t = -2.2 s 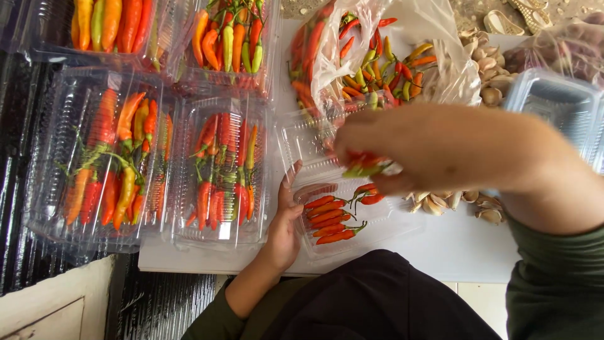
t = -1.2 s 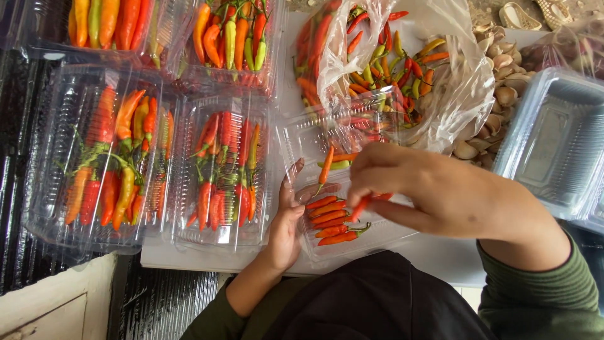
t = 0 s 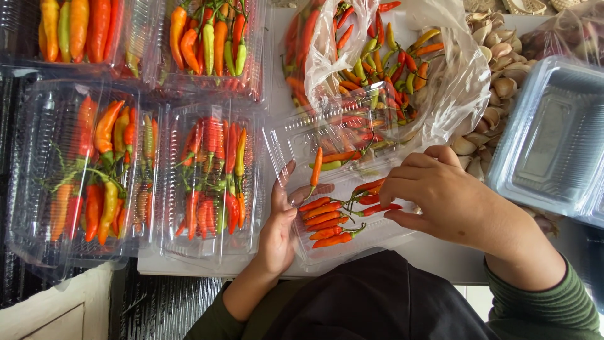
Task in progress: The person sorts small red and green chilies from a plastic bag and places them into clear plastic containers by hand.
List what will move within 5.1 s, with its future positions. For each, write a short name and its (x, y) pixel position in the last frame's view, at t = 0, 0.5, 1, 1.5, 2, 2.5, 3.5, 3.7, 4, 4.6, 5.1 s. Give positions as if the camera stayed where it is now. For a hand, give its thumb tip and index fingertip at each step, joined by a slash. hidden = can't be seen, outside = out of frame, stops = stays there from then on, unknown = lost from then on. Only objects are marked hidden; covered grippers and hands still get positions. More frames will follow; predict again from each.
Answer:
pale green chili: (328, 165) (328, 165) (333, 167) (358, 219) (371, 217) (381, 215) hidden hidden hidden (382, 216) (382, 216)
orange-red chili: (342, 157) (342, 157) (342, 157) (342, 157) (342, 157) (342, 157) (374, 193) (387, 202) (387, 216) (383, 226) (383, 226)
slender orange chili: (316, 167) (316, 167) (316, 167) (316, 167) (316, 167) (316, 167) (316, 167) (316, 167) (316, 167) (316, 167) (345, 190)
right hand: (386, 213)/(385, 206) (354, 189)/(350, 170) (367, 151)/(361, 151) (384, 218)/(379, 217) (398, 213)/(409, 218) (384, 226)/(377, 208) (374, 191)/(368, 179) (389, 213)/(382, 200) (384, 226)/(388, 214) (371, 204)/(363, 195) (348, 194)/(345, 179)

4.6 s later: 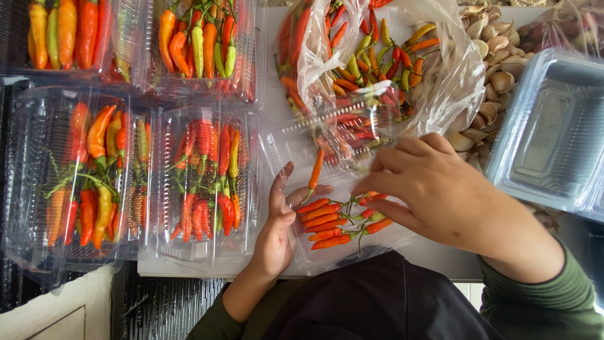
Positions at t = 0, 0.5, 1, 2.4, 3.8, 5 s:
slender orange chili: (316, 169) (339, 190) (335, 202) (315, 201) (315, 201) hidden
curved orange-red chili: hidden hidden hidden hidden (359, 83) (332, 161)
right hand: (366, 203)/(359, 194) (342, 194)/(338, 179) (334, 212)/(316, 196) (442, 74)/(425, 66) (406, 57)/(392, 50) (325, 214)/(305, 210)

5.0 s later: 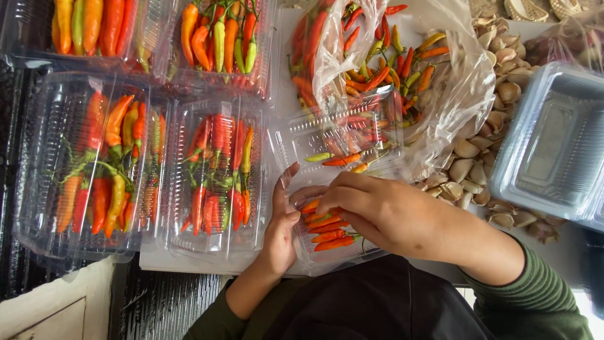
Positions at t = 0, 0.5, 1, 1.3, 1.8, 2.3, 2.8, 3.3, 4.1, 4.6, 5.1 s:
clear hinged plastic container: (343, 179) (342, 179) (343, 180) (343, 180) (344, 180) (351, 185) (349, 181) (351, 180) (347, 179) (355, 185) (350, 181)
plump light green chili: hidden hidden hidden (346, 176) (325, 230) stops
small yellow-green chili: (318, 157) (318, 157) (318, 157) (318, 157) (318, 157) (333, 160) (340, 215) (327, 216) stops
yellow chili: (360, 168) (360, 168) (360, 168) (360, 168) (360, 168) (360, 168) (360, 168) (360, 168) (337, 241) (331, 244) (331, 244)
curved orange-red chili: (342, 161) (342, 161) (342, 161) (342, 161) (342, 161) (342, 161) (342, 161) (342, 161) (342, 161) (353, 172) (389, 184)
right hand: (338, 212)/(318, 207) (333, 210)/(333, 208) (363, 210)/(352, 203) (351, 213)/(352, 208) (338, 194)/(329, 183) (346, 159)/(349, 152) (350, 208)/(360, 208) (392, 165)/(376, 153) (352, 243)/(355, 237) (357, 180)/(357, 167) (391, 192)/(378, 183)

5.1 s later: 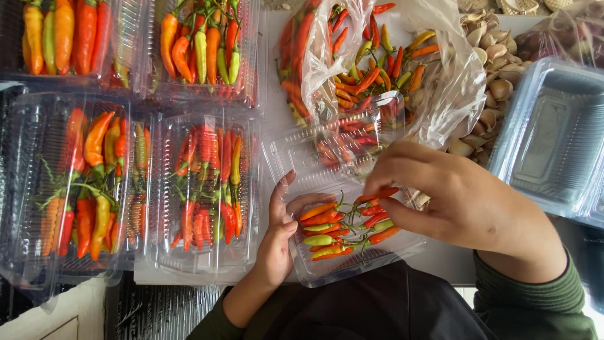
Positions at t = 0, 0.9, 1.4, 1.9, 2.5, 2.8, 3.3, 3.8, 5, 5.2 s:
curved orange-red chili: (379, 195) (373, 199) (371, 206) stops
yellow-orange chili: hidden hidden hidden hidden (426, 82) (393, 207) (374, 220) (381, 220) stops
bright red chili: hidden hidden hidden hidden hidden hidden hidden hidden (437, 79) (421, 122)
left hand: (294, 219)/(294, 174) (290, 221)/(292, 174) (286, 224)/(290, 177) stops
right hand: (382, 203)/(369, 194) (385, 201)/(379, 199) (427, 95)/(409, 72) (390, 85)/(353, 72) (430, 88)/(429, 85) (401, 204)/(402, 201) (369, 228)/(365, 216) (421, 145)/(413, 133) (426, 82)/(427, 72) (417, 129)/(418, 118)

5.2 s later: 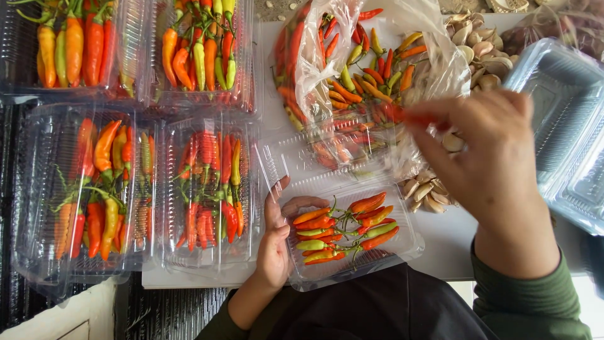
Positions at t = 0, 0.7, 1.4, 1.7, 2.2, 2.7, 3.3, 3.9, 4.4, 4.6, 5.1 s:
bright red chili: (408, 116) (380, 225) (376, 220) stops
light orange chili: hidden hidden hidden hidden hidden hidden (379, 81) (360, 168) (365, 182) (367, 188) (373, 203)
small red chili: hidden hidden hidden hidden hidden hidden (400, 90) (385, 159) (396, 188) (392, 203) (381, 212)
right hand: (405, 124)/(405, 113) (389, 228)/(382, 216) (390, 107)/(387, 92) (384, 109)/(395, 108) (393, 112)/(403, 100) (392, 112)/(374, 89) (393, 92)/(400, 80) (386, 169)/(380, 147) (397, 195)/(384, 194) (395, 206)/(377, 208) (378, 217)/(367, 214)

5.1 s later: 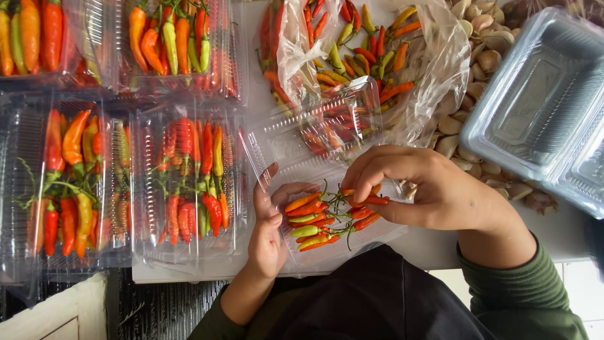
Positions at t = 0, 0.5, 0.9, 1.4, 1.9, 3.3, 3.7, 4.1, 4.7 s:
light orange chili: (363, 191) (368, 188) (372, 186) (376, 184) (376, 184) (376, 184) (376, 184) (376, 184) hidden
small red chili: (371, 200) (343, 191) (342, 201) (392, 157) (400, 218) (381, 217) (381, 217) (381, 217) hidden
short orange chili: hidden hidden hidden hidden hidden (389, 144) (384, 176) (376, 178) hidden
right hand: (366, 205)/(354, 202) (348, 190)/(340, 187) (352, 203)/(345, 192) (398, 165)/(392, 153) (394, 231)/(401, 222) (395, 154)/(386, 145) (389, 181)/(392, 177) (376, 185)/(379, 180) (325, 225)/(314, 221)

